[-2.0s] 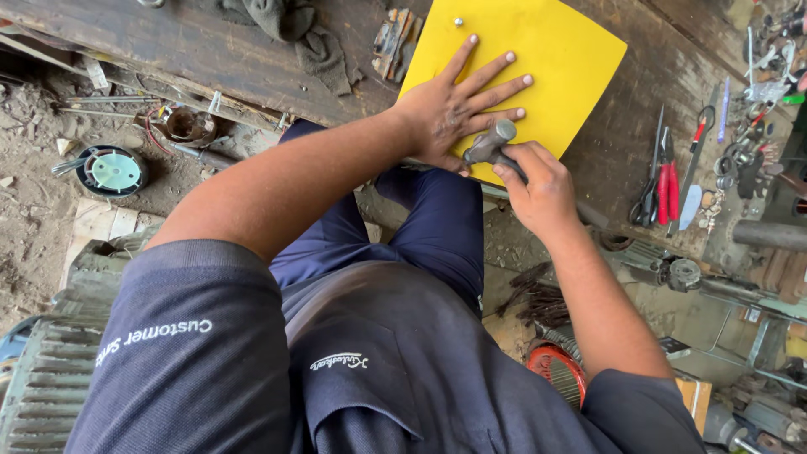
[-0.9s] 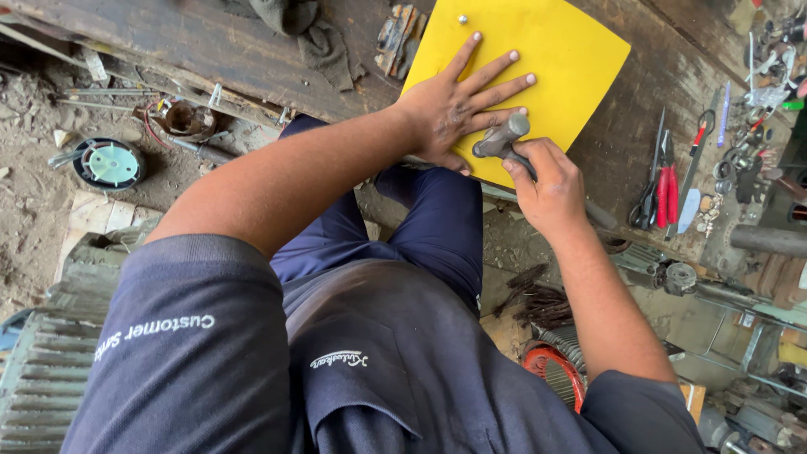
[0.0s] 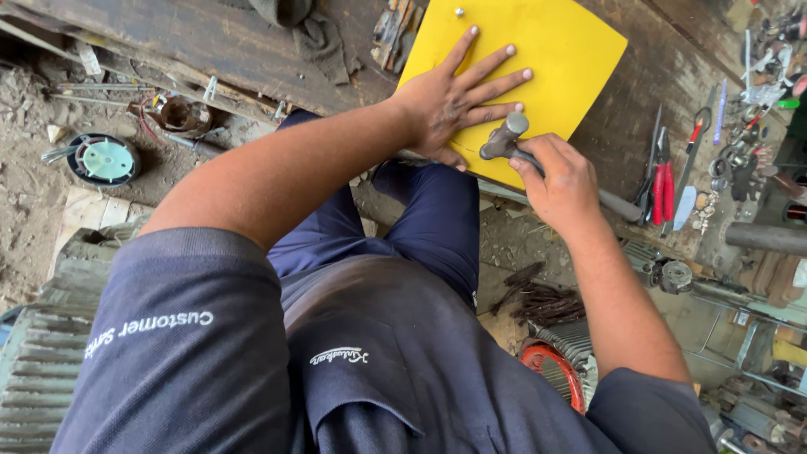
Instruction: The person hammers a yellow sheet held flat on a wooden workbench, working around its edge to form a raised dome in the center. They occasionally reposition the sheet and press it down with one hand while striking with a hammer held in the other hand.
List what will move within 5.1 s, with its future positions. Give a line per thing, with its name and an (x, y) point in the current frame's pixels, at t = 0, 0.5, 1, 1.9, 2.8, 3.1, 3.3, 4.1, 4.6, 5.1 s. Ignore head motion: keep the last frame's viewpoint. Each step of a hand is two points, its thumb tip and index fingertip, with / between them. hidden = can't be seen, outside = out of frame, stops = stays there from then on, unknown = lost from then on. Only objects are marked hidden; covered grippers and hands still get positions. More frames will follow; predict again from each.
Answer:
yellow sheet: (511, 73) (506, 71) (502, 75) (485, 85) (486, 72) (483, 77) (487, 85) (482, 89) (493, 107) (497, 110)
ball-peen hammer: (532, 160) (541, 156) (540, 162) (570, 148) (595, 162) stops
metal pump casing with studs: (395, 34) (395, 34) (395, 34) (395, 34) (393, 30) (390, 21) (421, 0) outside outside outside
left hand: (459, 172)/(521, 107) (455, 171)/(519, 107) (451, 173)/(515, 108) (446, 164)/(497, 112) (400, 59)/(362, 21) (407, 43)/(361, 15) (433, 10)/outside outside outside (556, 6)/outside
right hand: (516, 159)/(525, 147) (520, 155)/(528, 142) (519, 159)/(528, 146) (561, 141)/(579, 131) (528, 99)/(541, 76) (524, 104)/(530, 82) (520, 121)/(528, 99) (464, 174)/(478, 159) (475, 197)/(469, 180) (544, 201)/(569, 190)

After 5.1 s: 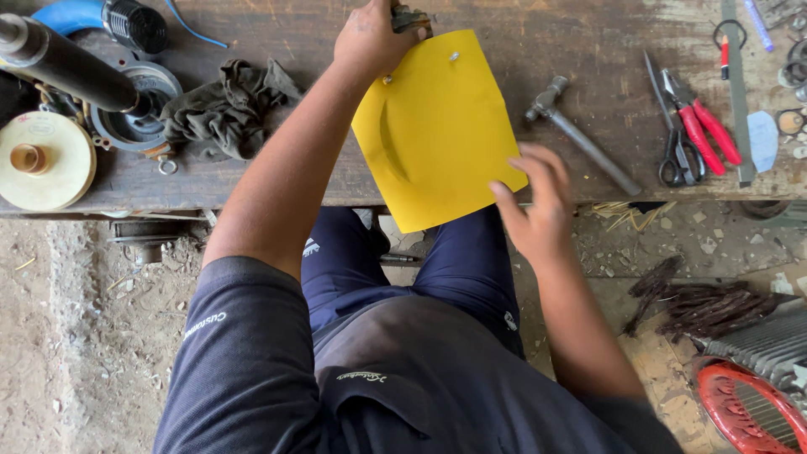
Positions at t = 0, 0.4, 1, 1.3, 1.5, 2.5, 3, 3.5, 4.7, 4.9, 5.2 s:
yellow sheet: (438, 130) (430, 123) (426, 114) (426, 116) (427, 119) (430, 129) (430, 127) (427, 122) (425, 123) (428, 127) (432, 126)
ball-peen hammer: (576, 135) (576, 135) (576, 135) (576, 135) (576, 135) (576, 135) (576, 135) (576, 135) (592, 132) (523, 143) (515, 146)
metal pump casing with studs: (410, 20) (394, 18) (388, 35) (388, 35) (388, 35) (388, 35) (388, 35) (388, 35) hidden hidden hidden
left hand: (432, 28)/outside (417, 25)/(391, 6) (373, 126)/(357, 120) (371, 139)/(338, 110) (381, 164)/(386, 144) (396, 171)/(388, 160) (443, 202)/(460, 143) (441, 197)/(470, 137) (447, 198)/(490, 133) (444, 202)/(479, 136) (450, 200)/(486, 129)
right hand: (500, 187)/(517, 165) (412, 158)/(429, 86) (419, 157)/(438, 85) (422, 159)/(441, 92) (428, 162)/(442, 105) (435, 179)/(441, 152) (446, 208)/(449, 181) (442, 218)/(450, 179) (557, 149)/(564, 123) (492, 156)/(496, 129) (481, 160)/(484, 134)

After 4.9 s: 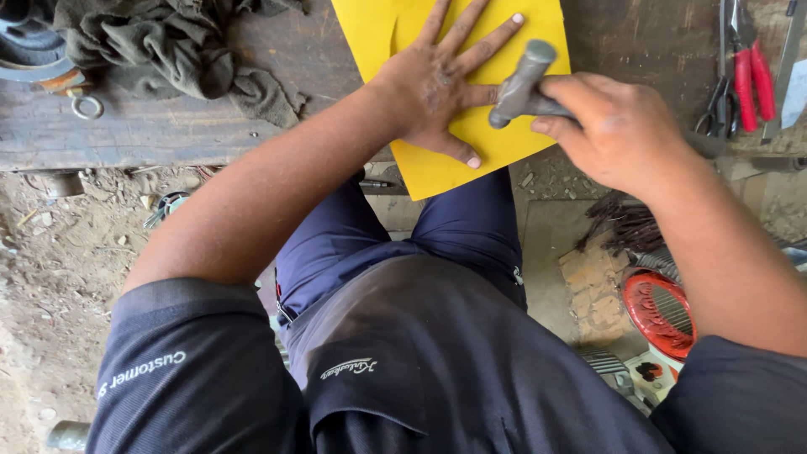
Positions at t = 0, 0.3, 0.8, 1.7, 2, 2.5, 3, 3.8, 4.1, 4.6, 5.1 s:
yellow sheet: (456, 73) (461, 73) (463, 77) (468, 78) (467, 76) (470, 75) (473, 73) (474, 68) (474, 68) (476, 66) (481, 64)
ball-peen hammer: (580, 113) (571, 117) (576, 121) (576, 128) (580, 123) (589, 121) (601, 114) (594, 109) (596, 110) (609, 101) (620, 92)
left hand: (471, 166)/(514, 89) (477, 164)/(524, 81) (478, 165)/(523, 86) (480, 167)/(528, 87) (483, 168)/(536, 83) (483, 167)/(539, 88) (483, 170)/(548, 87) (482, 167)/(540, 86) (484, 166)/(541, 83) (483, 167)/(551, 83) (482, 161)/(551, 87)
right hand: (540, 125)/(550, 92) (527, 127)/(535, 98) (535, 134)/(541, 108) (538, 144)/(544, 117) (542, 137)/(551, 112) (553, 138)/(555, 110) (563, 131)/(568, 102) (554, 126)/(556, 95) (555, 129)/(556, 100) (568, 118)/(569, 86) (580, 113)/(580, 87)

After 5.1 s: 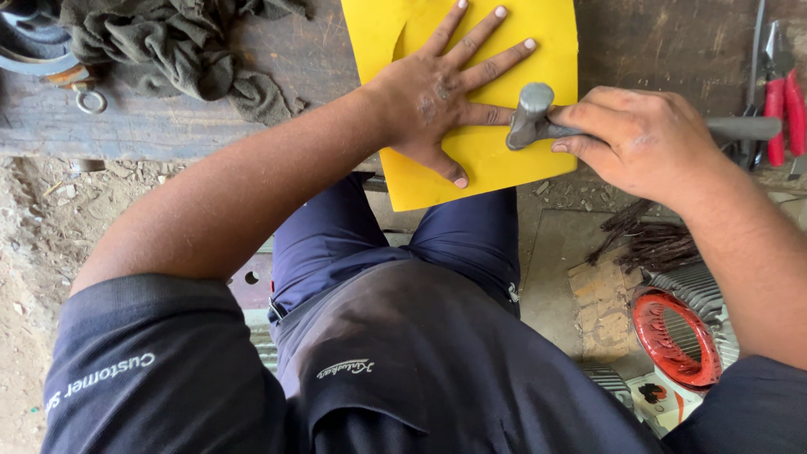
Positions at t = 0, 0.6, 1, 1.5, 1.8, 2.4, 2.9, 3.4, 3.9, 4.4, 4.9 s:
yellow sheet: (462, 88) (469, 82) (476, 76) (476, 73) (477, 71) (476, 70) (477, 70) (478, 66) stops
ball-peen hammer: (605, 127) (623, 116) (620, 114) (621, 113) (620, 111) (620, 110) (613, 117) (612, 112) (609, 115) (603, 112) (604, 120)
left hand: (458, 186)/(534, 116) (463, 185)/(539, 116) (466, 181)/(543, 109) (468, 178)/(545, 106) (467, 180)/(541, 107) (466, 180)/(538, 109) (468, 179)/(546, 104) (469, 180)/(547, 103) (469, 177)/(544, 103) stops
right hand: (561, 146)/(563, 119) (574, 136)/(574, 108) (575, 137)/(580, 108) (578, 134)/(580, 101) (579, 131)/(582, 99) (576, 130)/(580, 95) (570, 139)/(569, 106) (569, 129)/(574, 95) (566, 138)/(567, 107) (563, 130)/(567, 97) (563, 143)/(562, 112)

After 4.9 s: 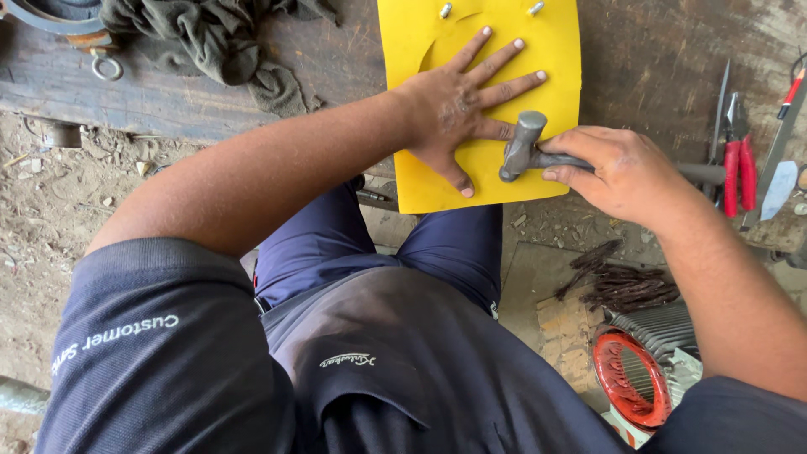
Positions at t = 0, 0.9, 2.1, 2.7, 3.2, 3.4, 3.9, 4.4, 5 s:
yellow sheet: (480, 97) (480, 92) (476, 79) (478, 69) (478, 71) (478, 72) (478, 70) (468, 58) (462, 67)
ball-peen hammer: (585, 161) (581, 151) (607, 119) (586, 126) (580, 132) (578, 133) (587, 128) (549, 121) (541, 135)
left hand: (466, 197)/(536, 136) (469, 194)/(531, 129) (479, 181)/(541, 107) (493, 175)/(541, 86) (496, 174)/(542, 86) (496, 175)/(541, 86) (495, 171)/(544, 83) (499, 160)/(535, 63) (465, 167)/(516, 110)
right hand: (548, 177)/(549, 150) (546, 162)/(549, 134) (566, 124)/(573, 97) (550, 138)/(553, 110) (544, 143)/(545, 115) (543, 143)/(545, 115) (553, 138)/(562, 109) (519, 122)/(551, 104) (515, 132)/(542, 112)

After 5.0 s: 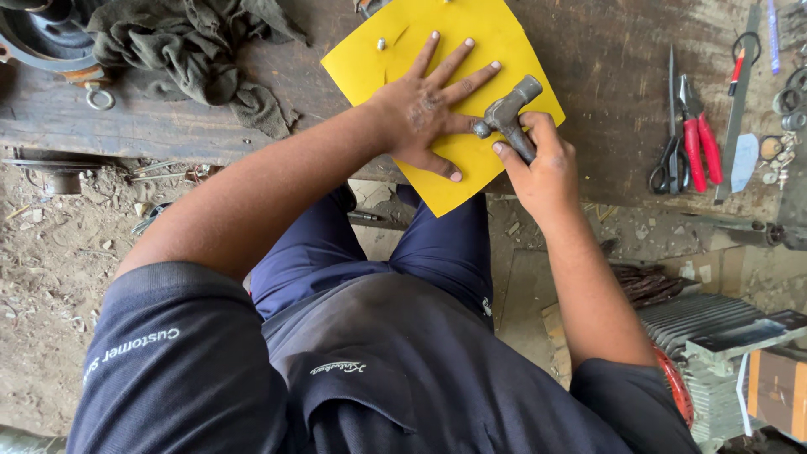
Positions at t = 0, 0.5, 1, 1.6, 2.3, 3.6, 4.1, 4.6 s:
yellow sheet: (444, 91) (451, 93) (455, 87) (450, 90) (454, 89) (456, 82) stops
ball-peen hammer: (523, 146) (551, 146) (546, 151) (549, 158) (557, 137) (570, 118) (575, 124) (574, 114)
left hand: (455, 182)/(497, 125) (462, 187)/(508, 122) (473, 186)/(522, 100) (462, 191)/(529, 99) (469, 188)/(539, 99) (474, 183)/(534, 91) stops
right hand: (499, 145)/(521, 125) (515, 159)/(521, 129) (520, 153)/(528, 128) (523, 161)/(532, 134) (522, 153)/(524, 125) (533, 135)/(542, 110) (539, 142)/(543, 113) (541, 129)/(547, 104)

